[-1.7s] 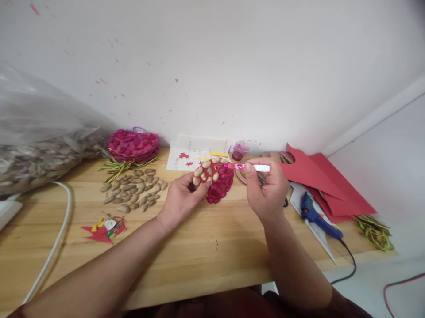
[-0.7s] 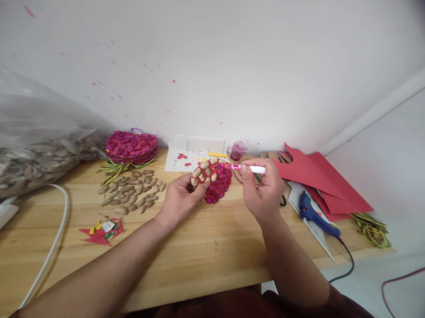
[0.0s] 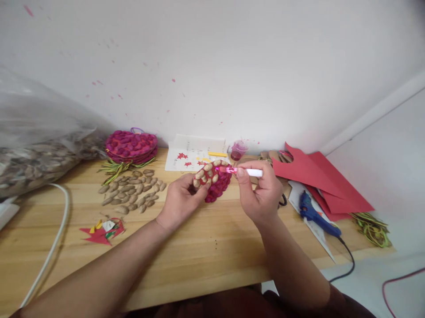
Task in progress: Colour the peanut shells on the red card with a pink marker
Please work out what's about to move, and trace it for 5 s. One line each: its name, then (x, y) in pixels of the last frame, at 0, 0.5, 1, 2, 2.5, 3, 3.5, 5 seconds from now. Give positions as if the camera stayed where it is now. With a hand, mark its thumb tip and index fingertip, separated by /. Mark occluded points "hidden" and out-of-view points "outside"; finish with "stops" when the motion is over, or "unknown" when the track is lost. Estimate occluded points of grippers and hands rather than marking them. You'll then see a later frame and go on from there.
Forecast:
pink marker with white barrel: (239, 170) (245, 167) (244, 167) (231, 176) (231, 177) (232, 176) (234, 174) (234, 172)
right hand: (239, 172)/(239, 169) (245, 166)/(247, 165) (245, 167)/(245, 167) (228, 178)/(227, 176) (229, 178)/(228, 176) (230, 176)/(229, 176) (233, 176)/(233, 175) (234, 173)/(232, 172)

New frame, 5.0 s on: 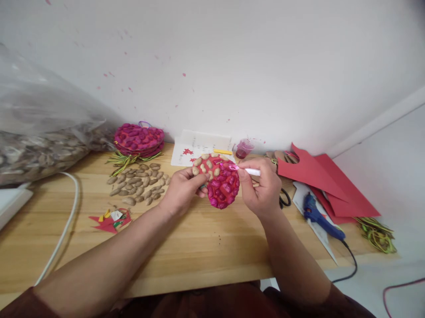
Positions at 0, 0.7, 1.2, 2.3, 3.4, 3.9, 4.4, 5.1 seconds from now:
pink marker with white barrel: (242, 169) (239, 172) (245, 166) (250, 163) (249, 166) (248, 164) (246, 166) (244, 168)
right hand: (241, 170)/(240, 169) (237, 173)/(235, 171) (247, 166)/(245, 165) (255, 158)/(253, 161) (249, 167)/(248, 166) (250, 164)/(249, 163) (248, 166)/(246, 165) (244, 170)/(243, 169)

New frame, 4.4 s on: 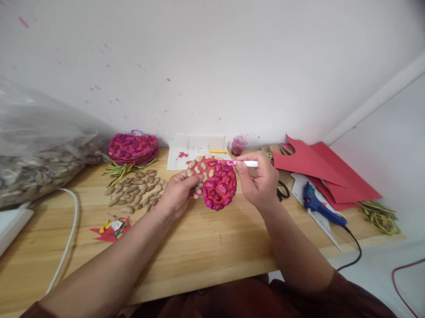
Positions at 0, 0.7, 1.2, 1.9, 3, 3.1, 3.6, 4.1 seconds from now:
left hand: (208, 176)/(199, 182) (208, 176)/(199, 181) (208, 176)/(199, 182) (209, 177)/(201, 181) (210, 178)/(201, 182) (209, 177)/(200, 183) (214, 178)/(208, 181) (212, 177)/(207, 182)
right hand: (240, 163)/(238, 162) (236, 167)/(235, 166) (233, 168)/(232, 168) (232, 169)/(231, 167) (240, 163)/(239, 161) (240, 162)/(239, 162) (240, 162)/(239, 160) (241, 161)/(241, 159)

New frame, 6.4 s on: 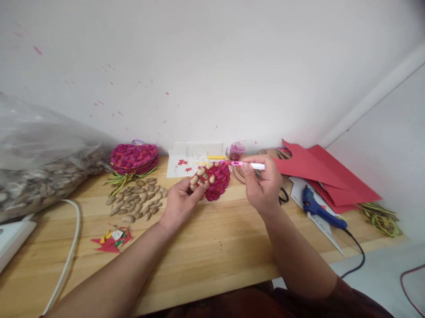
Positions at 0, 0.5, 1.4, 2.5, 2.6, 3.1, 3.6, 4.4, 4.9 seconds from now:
pink marker with white barrel: (242, 164) (239, 166) (244, 142) (252, 140) (254, 141) (236, 166) (238, 169) stops
right hand: (246, 166)/(244, 163) (245, 166)/(243, 164) (245, 140)/(245, 142) (254, 134)/(254, 139) (258, 133)/(255, 140) (239, 168)/(240, 164) (236, 172)/(238, 167) (237, 171)/(237, 168) (235, 172)/(234, 169)

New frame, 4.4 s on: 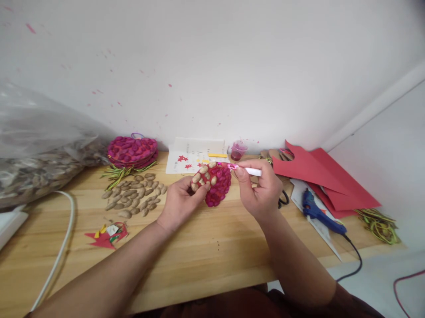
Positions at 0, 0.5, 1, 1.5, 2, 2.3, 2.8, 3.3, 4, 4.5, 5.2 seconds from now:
pink marker with white barrel: (239, 169) (238, 170) (241, 169) (246, 165) (249, 165) (252, 164) stops
left hand: (210, 185)/(200, 195) (210, 185)/(202, 194) (209, 185)/(199, 195) (208, 184)/(201, 193) (207, 184)/(200, 193) (206, 183)/(200, 194) (202, 181)/(200, 190) (202, 182)/(203, 188) (202, 181)/(202, 188) (204, 180)/(197, 192) (208, 182)/(200, 189)
right hand: (239, 171)/(239, 167) (238, 172)/(237, 169) (241, 169)/(241, 166) (248, 166)/(247, 164) (251, 165)/(250, 163) (254, 163)/(254, 164) (258, 162)/(256, 163) (255, 164)/(254, 164) (257, 161)/(256, 163) stops

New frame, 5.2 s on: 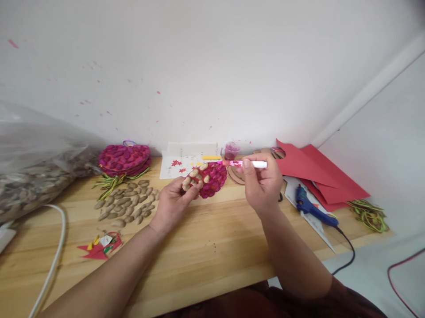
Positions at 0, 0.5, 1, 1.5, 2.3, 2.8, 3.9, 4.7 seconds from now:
pink marker with white barrel: (243, 163) (245, 163) (242, 163) (240, 164) (239, 164) (239, 165) (238, 165) (235, 167)
right hand: (246, 161)/(244, 161) (247, 160)/(247, 161) (245, 161)/(244, 162) (243, 163)/(241, 163) (242, 163)/(241, 164) (242, 164)/(241, 164) (240, 164)/(239, 165) (235, 168)/(235, 165)

